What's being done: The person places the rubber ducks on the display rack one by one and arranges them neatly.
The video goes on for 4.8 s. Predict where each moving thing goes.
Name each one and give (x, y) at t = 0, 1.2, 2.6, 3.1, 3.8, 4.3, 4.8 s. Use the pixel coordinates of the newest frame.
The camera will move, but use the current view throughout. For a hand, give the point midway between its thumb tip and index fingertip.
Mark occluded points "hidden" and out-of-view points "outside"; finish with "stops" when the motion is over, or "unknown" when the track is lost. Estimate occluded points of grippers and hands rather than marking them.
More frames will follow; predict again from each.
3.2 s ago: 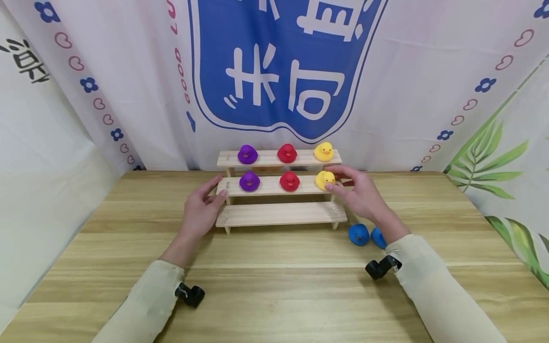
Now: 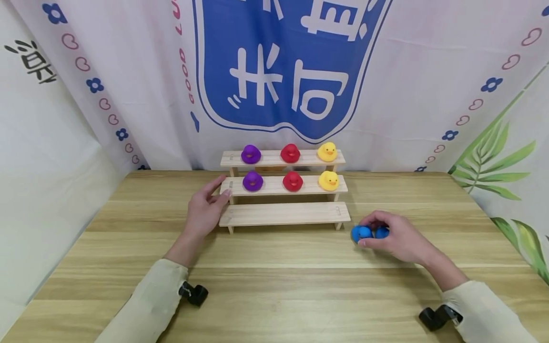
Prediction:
blue rubber duck: (362, 234) (356, 215) (310, 212) (294, 213) (276, 212) (268, 211) (258, 213)
right hand: (350, 233) (344, 213) (299, 213) (282, 213) (266, 213) (258, 211) (247, 212)

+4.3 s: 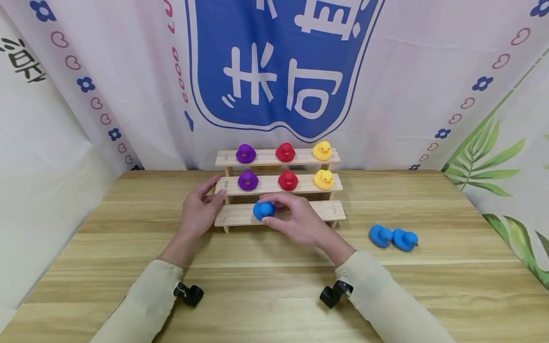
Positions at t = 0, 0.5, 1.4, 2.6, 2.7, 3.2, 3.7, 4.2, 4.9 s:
blue rubber duck: (263, 211) (253, 212) (249, 211) stops
right hand: (253, 211) (242, 211) (237, 211) (265, 209) (267, 209) (288, 206) (313, 205) (334, 202) (360, 208)

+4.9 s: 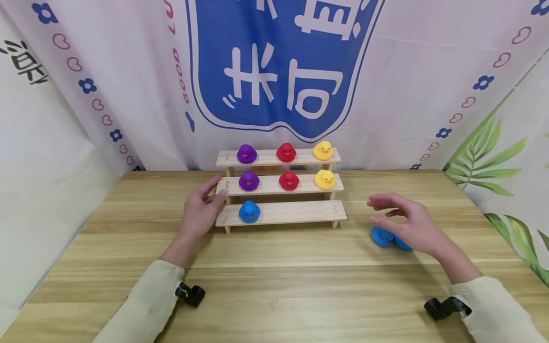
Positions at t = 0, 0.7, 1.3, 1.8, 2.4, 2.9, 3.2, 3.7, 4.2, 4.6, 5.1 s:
blue rubber duck: (382, 236) (382, 236) (382, 236) (381, 235) (379, 228) (370, 221) (366, 217) (350, 208) (333, 205) (322, 205) (310, 203)
right hand: (361, 207) (379, 224) (375, 232) (375, 234) (371, 228) (359, 219) (354, 215) (340, 206) (324, 204) (312, 205) (301, 204)

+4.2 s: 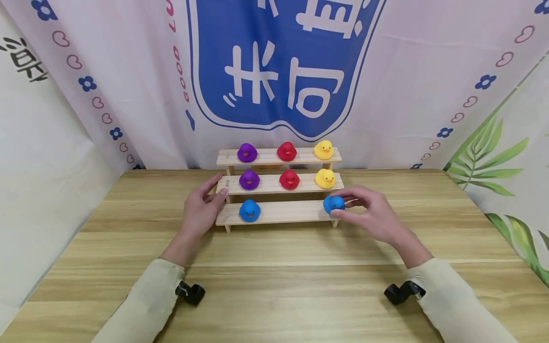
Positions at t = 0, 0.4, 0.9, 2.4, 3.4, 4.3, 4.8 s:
blue rubber duck: (334, 205) (322, 204) (311, 202) (293, 210) stops
right hand: (324, 204) (312, 204) (301, 203) (283, 209) (313, 206) (348, 212) (368, 219)

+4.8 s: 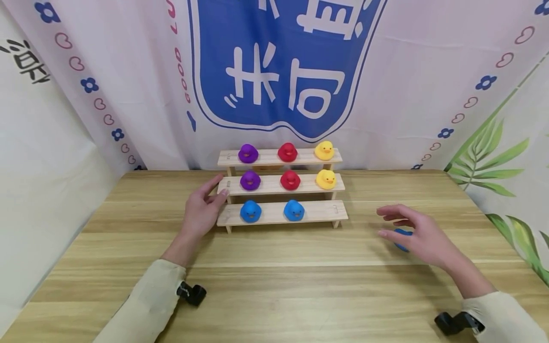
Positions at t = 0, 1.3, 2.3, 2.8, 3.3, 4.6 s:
blue rubber duck: (403, 239) (405, 238) (397, 227) (388, 219) (373, 215) (334, 207)
right hand: (369, 220) (389, 235) (385, 225) (377, 219) (361, 215) (327, 207)

